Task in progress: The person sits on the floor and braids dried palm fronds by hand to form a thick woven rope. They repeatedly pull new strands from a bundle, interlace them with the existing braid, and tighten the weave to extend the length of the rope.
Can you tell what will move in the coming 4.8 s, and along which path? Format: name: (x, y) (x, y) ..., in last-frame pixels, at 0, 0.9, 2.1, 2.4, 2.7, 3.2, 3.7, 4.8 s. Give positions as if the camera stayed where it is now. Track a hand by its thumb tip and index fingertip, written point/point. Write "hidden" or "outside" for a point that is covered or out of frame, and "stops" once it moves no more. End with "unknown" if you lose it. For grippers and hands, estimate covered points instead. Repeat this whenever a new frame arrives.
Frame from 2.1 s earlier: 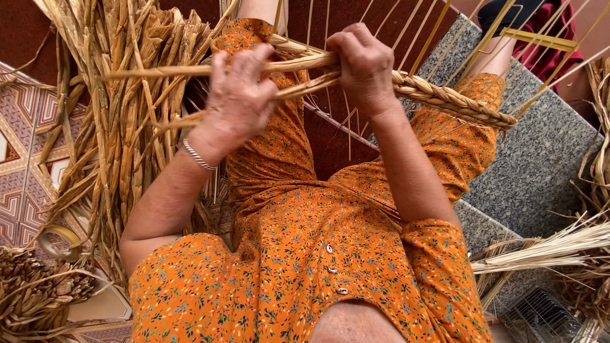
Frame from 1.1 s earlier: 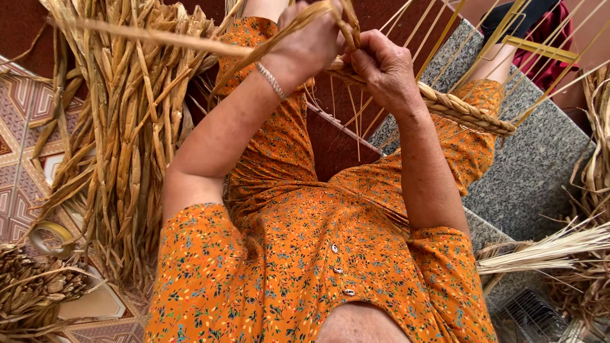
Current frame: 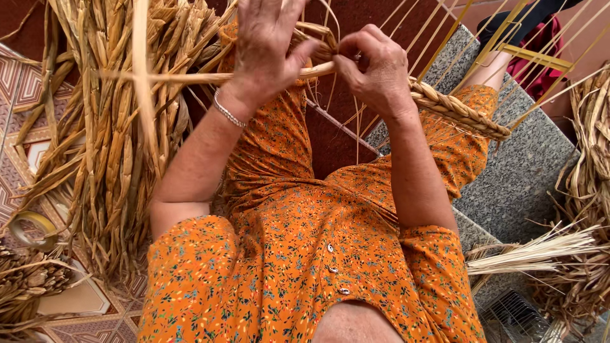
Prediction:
braided fronds on yellow wire frame: (400, 86) (390, 56) (400, 32) (406, 24) (406, 26) (417, 31) (419, 44) (417, 49)
left hand: (320, 48)/outside (300, 8)/(276, 3) outside outside outside outside outside outside
right hand: (337, 52)/(342, 50) (492, 93)/(527, 85) (456, 106)/(479, 103) (471, 98)/(495, 94) (407, 6)/(407, 1) outside outside outside

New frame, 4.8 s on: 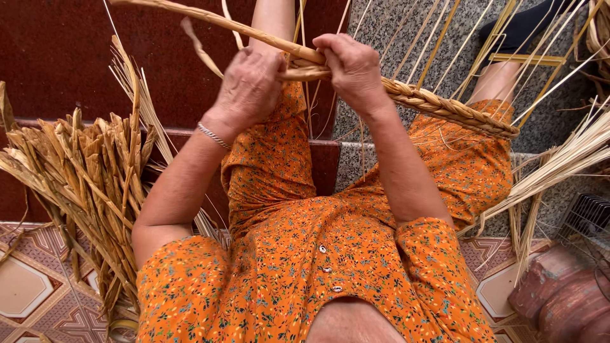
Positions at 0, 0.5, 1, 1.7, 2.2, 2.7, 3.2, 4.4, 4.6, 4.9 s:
braided fronds on yellow wire frame: (393, 91) (393, 93) (393, 93) (391, 96) (388, 95) (391, 97) (390, 93) (388, 103) stops
left hand: (275, 69)/(276, 62) (304, 34)/(292, 31) (260, 21)/(264, 27) (279, 56)/(269, 57) (259, 69)/(249, 66) (303, 17)/(312, 10) outside/(251, 9) (297, 63)/(293, 54) (290, 57)/(289, 51) (286, 43)/(277, 31)
right hand: (320, 46)/(315, 42) (325, 49)/(320, 46) (315, 39)/(313, 38) (317, 41)/(320, 50) (301, 44)/(299, 39) (318, 34)/(317, 25) (317, 45)/(311, 38) (323, 50)/(315, 45) (324, 53)/(315, 49) (311, 61)/(307, 46)

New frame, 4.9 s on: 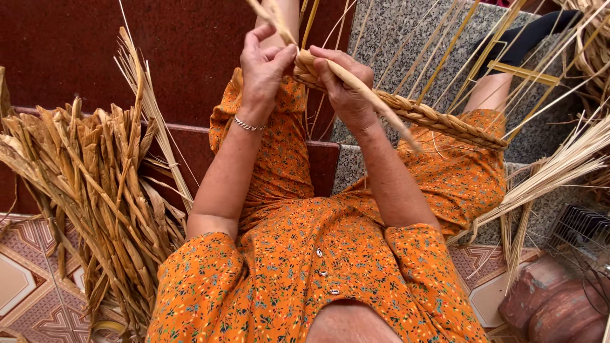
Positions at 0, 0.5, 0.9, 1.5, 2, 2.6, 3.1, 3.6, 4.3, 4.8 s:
braided fronds on yellow wire frame: (396, 105) (388, 101) (386, 95) (369, 72) (366, 51) (385, 58) (392, 49) (426, 64) stops
tied bundle of thin pale strips: (548, 171) (548, 171) (548, 171) (548, 171) (548, 171) (548, 171) (475, 191) (498, 205) (507, 218) (460, 213)
left hand: (292, 46)/(282, 34) (297, 52)/(303, 42) (287, 40)/(298, 45) (268, 27)/(273, 38) outside outside outside (322, 5)/outside (542, 128)/(534, 130) unknown
right hand: (316, 64)/(313, 49) (306, 33)/(325, 19) (324, 53)/(321, 33) (492, 87)/(501, 81) (476, 89)/(489, 84) (506, 146)/(507, 147) (458, 172)/(466, 179) (480, 185)/(486, 196) (492, 193)/(499, 208) unknown

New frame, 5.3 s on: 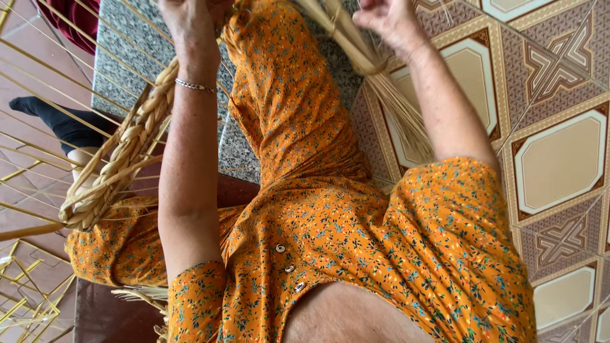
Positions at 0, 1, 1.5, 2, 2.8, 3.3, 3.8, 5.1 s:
tied bundle of thin pale strips: (372, 71) (424, 20) hidden hidden (166, 146) stops
second tied bundle of thin pale strips: hidden (386, 54) (386, 54) (386, 54) (407, 35) (415, 59) hidden (229, 47)
small loose bunch of pale strips: hidden hidden hidden hidden (356, 31) (356, 31) (331, 49) outside
left hand: outside outside outside (219, 3)/outside (226, 9)/(231, 7) (354, 84)/(340, 57) (320, 26)/(320, 22) outside
right hand: (355, 19)/outside outside unknown

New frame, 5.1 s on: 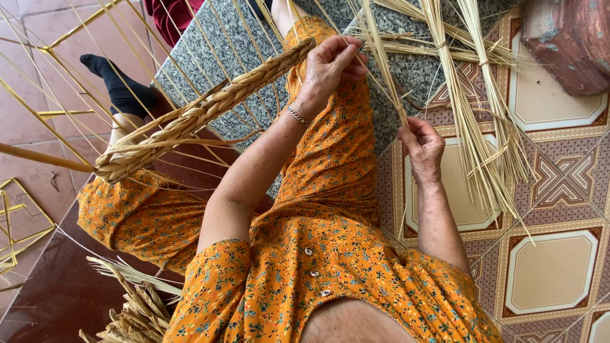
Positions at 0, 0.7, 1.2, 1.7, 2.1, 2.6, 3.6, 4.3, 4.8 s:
braided fronds on yellow wire frame: (205, 110) (205, 110) (205, 110) (205, 110) (219, 121) (231, 122) (245, 114) (235, 122) (235, 118)
small loose bunch of pale strips: (383, 62) (74, 206) stops
single thin pale strip: hidden (327, 100) (224, 109) (126, 219) (127, 197) (174, 227) (184, 218) (177, 238) (161, 302)
left hand: (349, 43)/(357, 40) outside/(263, 12) (213, 123)/(207, 113) (115, 215)/(105, 210) (130, 200)/(118, 198) (134, 198)/(114, 185) (134, 156)/(135, 158) (138, 194)/(111, 187) (122, 290)/(123, 284)
right hand: (402, 128)/(403, 123) (372, 114)/(362, 104) (234, 150)/(230, 141) (128, 180)/(123, 178) (124, 169)/(103, 163) (94, 180)/(82, 182) (132, 177)/(116, 175) (102, 181)/(107, 182) (117, 161)/(118, 162)

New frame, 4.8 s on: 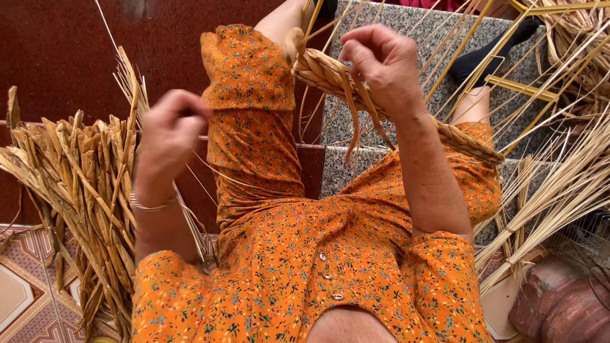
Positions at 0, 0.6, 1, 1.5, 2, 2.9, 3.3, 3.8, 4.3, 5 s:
braided fronds on yellow wire frame: (396, 110) (394, 108) (395, 107) (402, 112) (402, 107) (400, 109) (400, 107) (405, 107) (411, 113) (410, 107)
single thin pale strip: (214, 170) (259, 130) (269, 129) (261, 130) (351, 22) (346, 30) (350, 50) (357, 41) (332, 51) hidden
left hand: (190, 116)/(202, 115) (311, 39)/(312, 25) (317, 38)/(326, 30) (323, 45)/(315, 37) (334, 31)/(330, 34) (347, 71)/(347, 44) (334, 45)/(339, 47) (339, 26)/(330, 33) (342, 58)/(338, 50) (327, 49)/(322, 36)
right hand: (350, 41)/(345, 41) (329, 46)/(329, 45) (335, 52)/(330, 38) (346, 72)/(351, 76) (329, 115)/(366, 72) (402, 54)/(408, 51) (395, 88)/(398, 92) (387, 92)/(389, 97) (364, 64)/(375, 73) (357, 59)/(366, 31)

